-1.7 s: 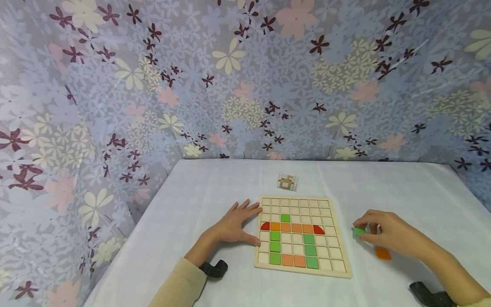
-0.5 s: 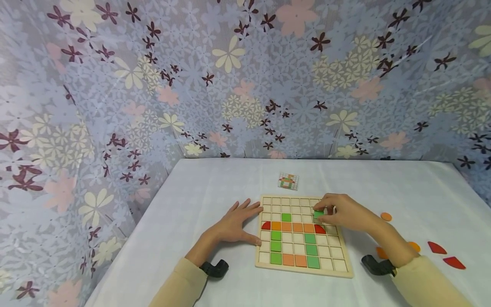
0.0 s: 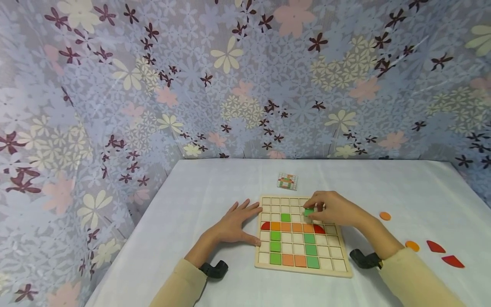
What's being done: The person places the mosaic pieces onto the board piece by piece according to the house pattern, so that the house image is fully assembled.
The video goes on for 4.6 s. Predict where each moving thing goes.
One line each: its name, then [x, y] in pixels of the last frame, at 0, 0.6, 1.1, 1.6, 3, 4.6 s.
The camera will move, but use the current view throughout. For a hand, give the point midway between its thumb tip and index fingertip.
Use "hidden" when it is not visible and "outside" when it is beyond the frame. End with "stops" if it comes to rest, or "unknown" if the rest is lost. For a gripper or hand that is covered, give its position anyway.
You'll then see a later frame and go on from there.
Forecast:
green square tile: [308, 212] [298, 215] stops
right hand: [310, 211] [299, 216] [298, 219] [302, 215] [380, 230] unknown

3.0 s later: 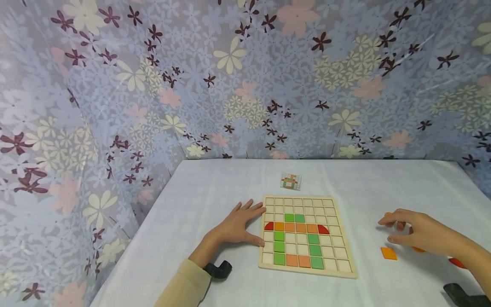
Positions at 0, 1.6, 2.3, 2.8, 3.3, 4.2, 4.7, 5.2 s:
red quarter-circle tile: hidden hidden [407, 232] [375, 226] [351, 219] [328, 216] [320, 216] [311, 217]

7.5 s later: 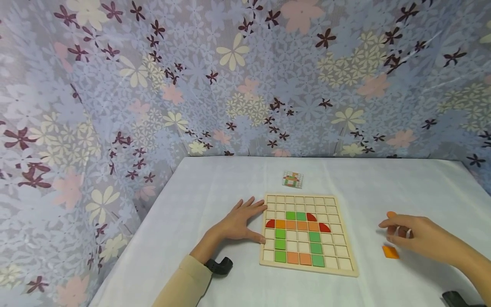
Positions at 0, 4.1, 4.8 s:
red quarter-circle tile: hidden [441, 256] [423, 250]
right hand: [385, 233] [441, 256] [424, 249]

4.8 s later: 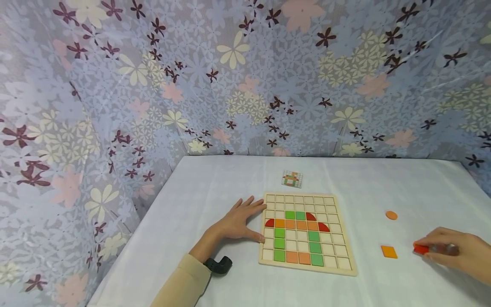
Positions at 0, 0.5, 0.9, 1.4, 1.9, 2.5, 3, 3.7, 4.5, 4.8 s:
red quarter-circle tile: [421, 249] [409, 244] [396, 239] [381, 235] [367, 229] [350, 220] [337, 215] [319, 209] [295, 206] [290, 207]
right hand: [423, 248] [409, 244] [397, 241] [383, 235] [368, 231] [353, 222] [340, 216] [322, 210] [299, 207] [294, 208]

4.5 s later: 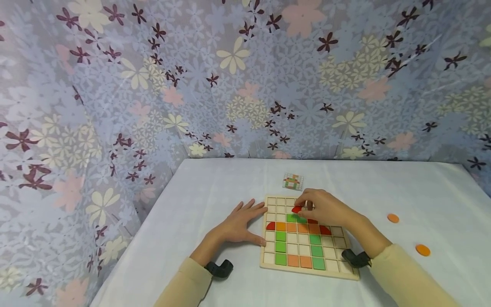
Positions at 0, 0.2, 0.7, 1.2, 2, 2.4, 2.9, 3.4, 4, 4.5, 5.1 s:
red quarter-circle tile: [296, 210] [291, 211] [282, 214] stops
right hand: [300, 211] [295, 212] [286, 215] [285, 218] [295, 221] [311, 221] [336, 218] [358, 217] [378, 216] [385, 229] [390, 252]

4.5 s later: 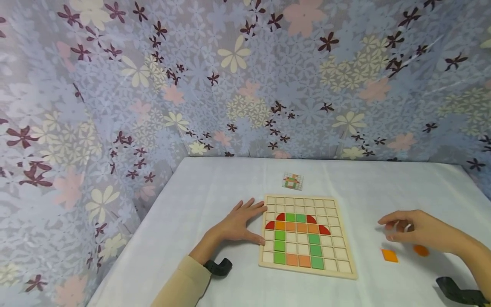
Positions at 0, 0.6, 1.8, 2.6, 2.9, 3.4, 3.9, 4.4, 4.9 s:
orange square tile: [390, 255] [387, 254] [345, 226] [322, 212] [315, 210] [302, 207] stops
right hand: [384, 229] [388, 252] [346, 223] [325, 211] [318, 209] [306, 207] [302, 208] [307, 209] [331, 208]

